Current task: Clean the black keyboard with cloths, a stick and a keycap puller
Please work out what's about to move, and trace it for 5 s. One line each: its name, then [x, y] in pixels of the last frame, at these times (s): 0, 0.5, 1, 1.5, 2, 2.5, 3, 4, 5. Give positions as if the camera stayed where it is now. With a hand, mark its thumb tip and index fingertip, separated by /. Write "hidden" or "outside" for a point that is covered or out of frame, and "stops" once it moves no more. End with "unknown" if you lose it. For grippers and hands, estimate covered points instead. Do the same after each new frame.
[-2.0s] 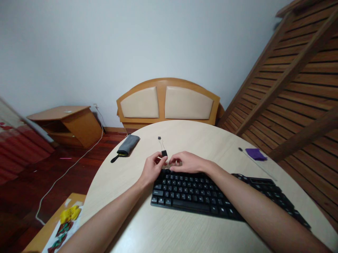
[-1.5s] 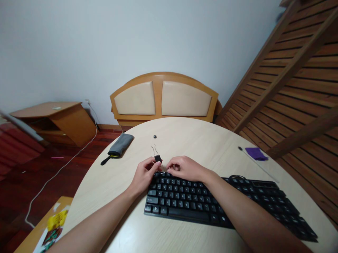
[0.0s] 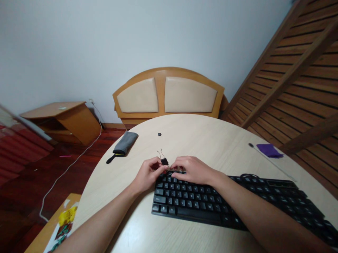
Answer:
black keycap: hidden hidden hidden hidden hidden [170, 169] [169, 168] [167, 133] [162, 134]
left hand: [168, 167]/[163, 171] [168, 167]/[165, 171] [171, 171]/[169, 174] [170, 165]/[164, 170] [168, 160]/[163, 166] stops
right hand: [172, 176]/[171, 172] [172, 176]/[170, 172] [173, 175]/[172, 173] [170, 176]/[171, 173] [171, 172]/[170, 172] [172, 174]/[170, 169] [170, 171]/[168, 168] [167, 136]/[165, 134] [162, 136]/[162, 134]

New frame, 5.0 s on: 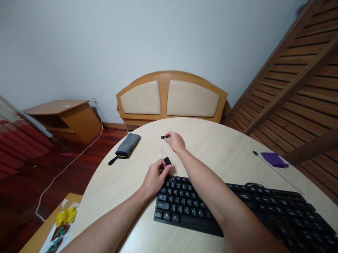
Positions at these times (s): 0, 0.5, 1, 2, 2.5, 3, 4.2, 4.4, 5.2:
black binder clip with wire handles: [167, 161] [167, 161] [167, 162] [170, 164] [174, 169] [175, 169] [173, 164] [172, 164] [170, 166]
left hand: [172, 165]/[168, 172] [171, 165]/[167, 171] [171, 166]/[168, 172] [174, 168]/[172, 173] [177, 173]/[175, 178] [178, 174]/[175, 179] [178, 169]/[173, 174] [177, 169]/[174, 175] [177, 170]/[177, 174]
right hand: [165, 139]/[165, 137] [165, 139]/[165, 136] [174, 149]/[173, 145] [183, 182]/[180, 180] [183, 182]/[181, 179] [182, 181]/[179, 179] [180, 180]/[179, 179] [181, 179]/[179, 177] [182, 177]/[179, 170]

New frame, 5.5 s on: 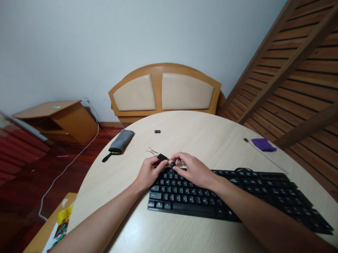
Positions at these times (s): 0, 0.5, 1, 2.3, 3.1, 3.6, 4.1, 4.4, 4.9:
black keycap: [173, 164] [172, 165] [172, 165] [172, 167] [175, 158] [169, 139] [164, 131] stops
right hand: [175, 167]/[171, 161] [176, 168]/[171, 162] [174, 168]/[170, 164] [172, 166]/[169, 167] [175, 160]/[171, 156] [170, 141]/[167, 139] [165, 132]/[163, 131] [164, 133]/[163, 131] [162, 133]/[162, 131]

